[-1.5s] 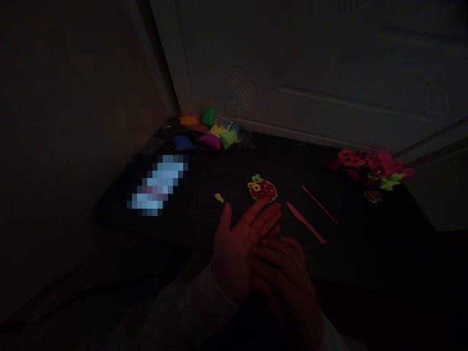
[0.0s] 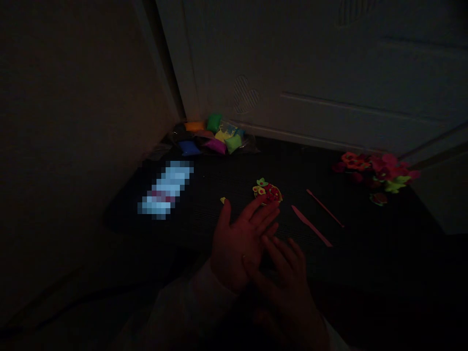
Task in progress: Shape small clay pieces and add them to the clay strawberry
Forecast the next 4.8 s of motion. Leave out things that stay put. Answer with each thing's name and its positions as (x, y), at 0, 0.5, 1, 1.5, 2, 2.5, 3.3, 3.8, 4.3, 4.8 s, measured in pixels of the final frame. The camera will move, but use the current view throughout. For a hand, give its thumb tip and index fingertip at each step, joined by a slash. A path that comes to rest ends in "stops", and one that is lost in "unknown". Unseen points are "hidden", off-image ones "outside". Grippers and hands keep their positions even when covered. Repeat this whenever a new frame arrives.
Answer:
small yellow clay strip: (244, 256) (250, 251) (248, 258) (248, 261) (253, 257) (258, 258) (267, 258) (276, 238) (268, 238) (268, 238)
left hand: (232, 201)/(267, 196) (234, 202)/(269, 198) (232, 201)/(267, 195) (232, 204)/(262, 196) (241, 207)/(271, 204) (246, 210)/(277, 208) (252, 214)/(278, 215) (204, 194)/(233, 190) (210, 200)/(225, 199) (213, 202)/(225, 199)
right hand: (247, 309)/(241, 259) (247, 300)/(247, 250) (249, 311)/(243, 259) (251, 320)/(243, 261) (255, 314)/(250, 255) (258, 306)/(255, 253) (271, 267)/(259, 255) (281, 242)/(277, 238) (269, 213)/(276, 223) (258, 220)/(263, 225)

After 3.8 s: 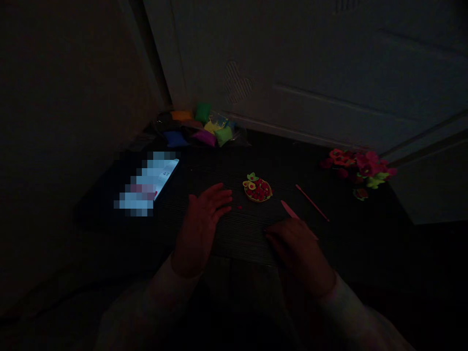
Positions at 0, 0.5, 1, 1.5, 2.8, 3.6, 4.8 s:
pink plastic clay knife: (295, 216) (295, 216) (295, 216) hidden hidden (297, 218) (273, 236)
left hand: (190, 190)/(223, 186) (197, 196)/(214, 195) (201, 198)/(213, 195) (199, 197)/(214, 194) (210, 201)/(217, 196) (262, 233)/(264, 235) (266, 236)/(266, 236)
right hand: (270, 238)/(267, 234) (259, 209)/(266, 219) (248, 216)/(253, 221) (258, 203)/(268, 219) (246, 204)/(256, 215) (299, 225)/(297, 225) (277, 250)/(271, 251)

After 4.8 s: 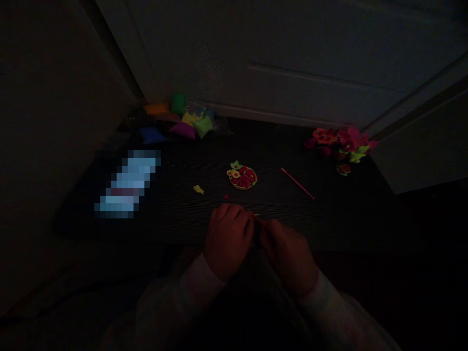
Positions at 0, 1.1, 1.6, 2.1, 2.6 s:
small yellow clay strip: (255, 214) hidden (259, 231) (257, 227) (255, 225)
pink plastic clay knife: (260, 221) (291, 210) stops
left hand: (253, 221)/(254, 221) (222, 214)/(223, 206) (256, 228)/(263, 231) (258, 230)/(258, 229) (253, 225)/(257, 231)
right hand: (265, 233)/(260, 235) (256, 219)/(253, 218) (263, 232)/(259, 231) (263, 232)/(258, 225) (260, 230)/(257, 226)

